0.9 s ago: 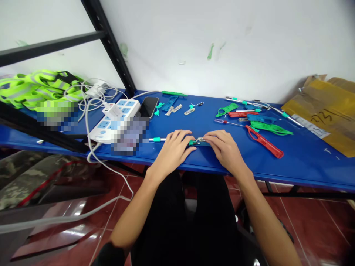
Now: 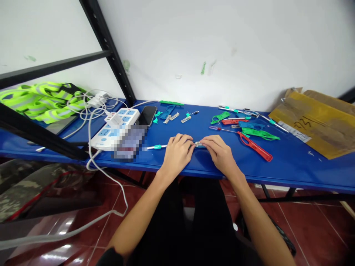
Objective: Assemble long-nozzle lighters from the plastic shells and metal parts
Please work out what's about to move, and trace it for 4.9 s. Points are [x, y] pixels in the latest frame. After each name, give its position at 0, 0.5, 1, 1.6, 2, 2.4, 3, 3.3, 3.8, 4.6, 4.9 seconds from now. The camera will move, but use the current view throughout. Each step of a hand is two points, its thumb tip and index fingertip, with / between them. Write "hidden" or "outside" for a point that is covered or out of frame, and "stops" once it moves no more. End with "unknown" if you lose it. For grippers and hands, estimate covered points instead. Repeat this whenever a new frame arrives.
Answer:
blue long-nozzle lighter body: [194, 146] [194, 145] [187, 144] [188, 146] [189, 147] [189, 147] [189, 146] [188, 145] [190, 145] [189, 145] [186, 144]
left hand: [194, 145]/[194, 146] [193, 144]/[193, 146] [191, 146]/[189, 141] [189, 152]/[190, 146] [189, 151]/[190, 146] [189, 151]/[190, 147] [188, 151]/[189, 145] [187, 150]/[188, 142] [189, 151]/[191, 143] [188, 149]/[189, 139] [174, 145]/[176, 138]
right hand: [205, 145]/[197, 143] [204, 146]/[196, 144] [203, 147]/[195, 145] [206, 147]/[196, 145] [205, 147]/[196, 146] [204, 144]/[197, 145] [203, 145]/[197, 145] [205, 148]/[197, 144] [210, 151]/[200, 144] stops

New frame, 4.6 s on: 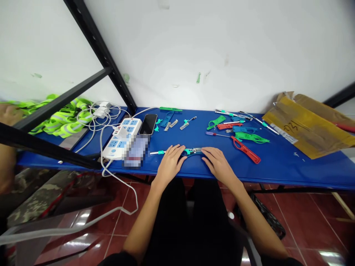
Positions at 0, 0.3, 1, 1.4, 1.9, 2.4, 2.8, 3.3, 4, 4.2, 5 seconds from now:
blue plastic shell half: [244, 130] [244, 130] [246, 122] [248, 115] [195, 146] [195, 149] [194, 149] [194, 150] [196, 149] [195, 150] [192, 162]
left hand: [186, 156]/[187, 146] [174, 153]/[175, 147] [178, 155]/[182, 152] [181, 156]/[179, 144] [178, 153]/[181, 147] [180, 148]/[181, 146] [180, 148]/[182, 146] [182, 149]/[183, 147] [184, 146]/[184, 148] [182, 146]/[184, 144] [194, 146]/[193, 153]
right hand: [204, 158]/[199, 149] [204, 157]/[199, 152] [228, 133]/[225, 127] [248, 111]/[244, 107] [203, 142]/[202, 139] [201, 153]/[198, 143] [202, 152]/[199, 143] [203, 152]/[200, 144] [204, 152]/[201, 145] [202, 154]/[200, 146] [187, 165]/[191, 174]

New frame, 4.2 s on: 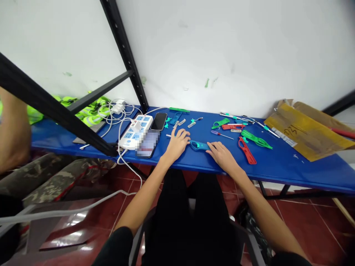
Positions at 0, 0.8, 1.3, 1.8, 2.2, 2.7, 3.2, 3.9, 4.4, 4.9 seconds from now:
blue long-nozzle lighter body: [192, 143] [192, 139] [194, 147] [199, 147] [199, 151] [194, 140] [188, 146] [169, 125] [183, 128] [180, 127]
blue plastic shell half: [200, 146] [199, 153] [199, 161] [204, 162] [203, 169] [204, 158] [193, 170] [173, 134] [184, 136] [181, 135]
left hand: [189, 141]/[190, 141] [202, 139]/[200, 145] [182, 123]/[193, 125] [202, 140]/[209, 145] [202, 135]/[202, 152] [197, 139]/[202, 144] [189, 129]/[194, 148] [180, 133]/[181, 136] [191, 136]/[189, 139] [189, 137]/[187, 138]
right hand: [207, 150]/[205, 143] [194, 156]/[197, 166] [196, 167]/[200, 178] [199, 169]/[202, 177] [197, 172]/[198, 182] [200, 163]/[201, 165] [202, 181]/[184, 188] [301, 172]/[301, 171] [298, 159]/[305, 160] unknown

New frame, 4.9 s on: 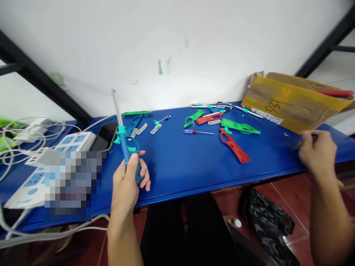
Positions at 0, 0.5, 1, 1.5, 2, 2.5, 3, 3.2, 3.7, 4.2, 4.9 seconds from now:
blue long-nozzle lighter body: [124, 139] [135, 138] [131, 140] [129, 141] [107, 153] [117, 148] [134, 145] stops
blue plastic shell half: [130, 152] [144, 157] [139, 155] [135, 155] [116, 160] [126, 156] [140, 156] stops
small purple-handled screwdriver: [195, 132] [195, 132] [195, 132] [195, 132] [195, 132] [193, 131] [177, 154] [171, 158] stops
tiny metal screw: hidden [184, 152] [145, 167] [142, 172] [133, 168] hidden hidden hidden hidden hidden hidden
left hand: [141, 151]/[146, 152] [148, 149]/[154, 150] [126, 149]/[147, 149] [124, 149]/[144, 150] [115, 155]/[130, 158] [131, 151]/[137, 156] [135, 152]/[146, 155] [138, 152]/[147, 155] stops

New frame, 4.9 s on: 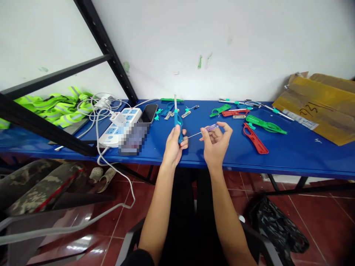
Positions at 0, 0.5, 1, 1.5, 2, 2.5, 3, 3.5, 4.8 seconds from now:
blue long-nozzle lighter body: [177, 119] [174, 119] [188, 118] [198, 126] [197, 128] [196, 126] [196, 126] [186, 128] [170, 133]
blue plastic shell half: [180, 127] [176, 125] [188, 126] [196, 132] [195, 135] [194, 134] [195, 134] [186, 137] [168, 148]
small purple-handled screwdriver: [202, 132] [200, 132] [211, 150] [215, 159] [216, 157] [215, 159] [214, 156] [209, 168] [200, 200]
left hand: [182, 122]/[182, 131] [180, 122]/[180, 130] [190, 127]/[189, 135] [200, 132]/[196, 140] [199, 132]/[195, 140] [197, 131]/[193, 140] [197, 132]/[193, 140] [189, 139]/[188, 142] [168, 158]/[172, 148]
right hand: [202, 129]/[216, 124] [204, 131]/[208, 119] [208, 152]/[212, 155] [217, 161]/[219, 163] [217, 155]/[221, 162] [218, 152]/[217, 162] [215, 155]/[216, 158] [209, 169]/[210, 168] [200, 202]/[200, 199]

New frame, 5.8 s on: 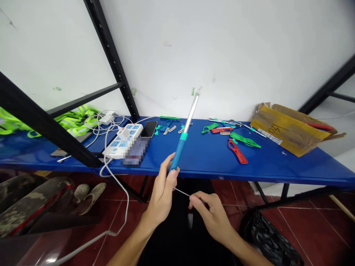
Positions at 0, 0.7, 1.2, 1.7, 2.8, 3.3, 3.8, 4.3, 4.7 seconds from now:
blue long-nozzle lighter body: [183, 140] [192, 146] [197, 149] [254, 161] [205, 152] [182, 155] [172, 150] [172, 150] [180, 142]
blue plastic shell half: [177, 156] [187, 160] [193, 163] [243, 176] [210, 166] [188, 168] [180, 162] [179, 162] [187, 153]
small purple-handled screwdriver: [190, 197] [205, 147] [201, 146] stops
right hand: [190, 193]/[190, 207] [205, 149]/[204, 148] [188, 165]/[184, 165] [241, 169]/[234, 183] [203, 166]/[208, 180] [180, 173]/[189, 180] [174, 167]/[176, 173] [173, 163]/[178, 176] [181, 152]/[186, 165]

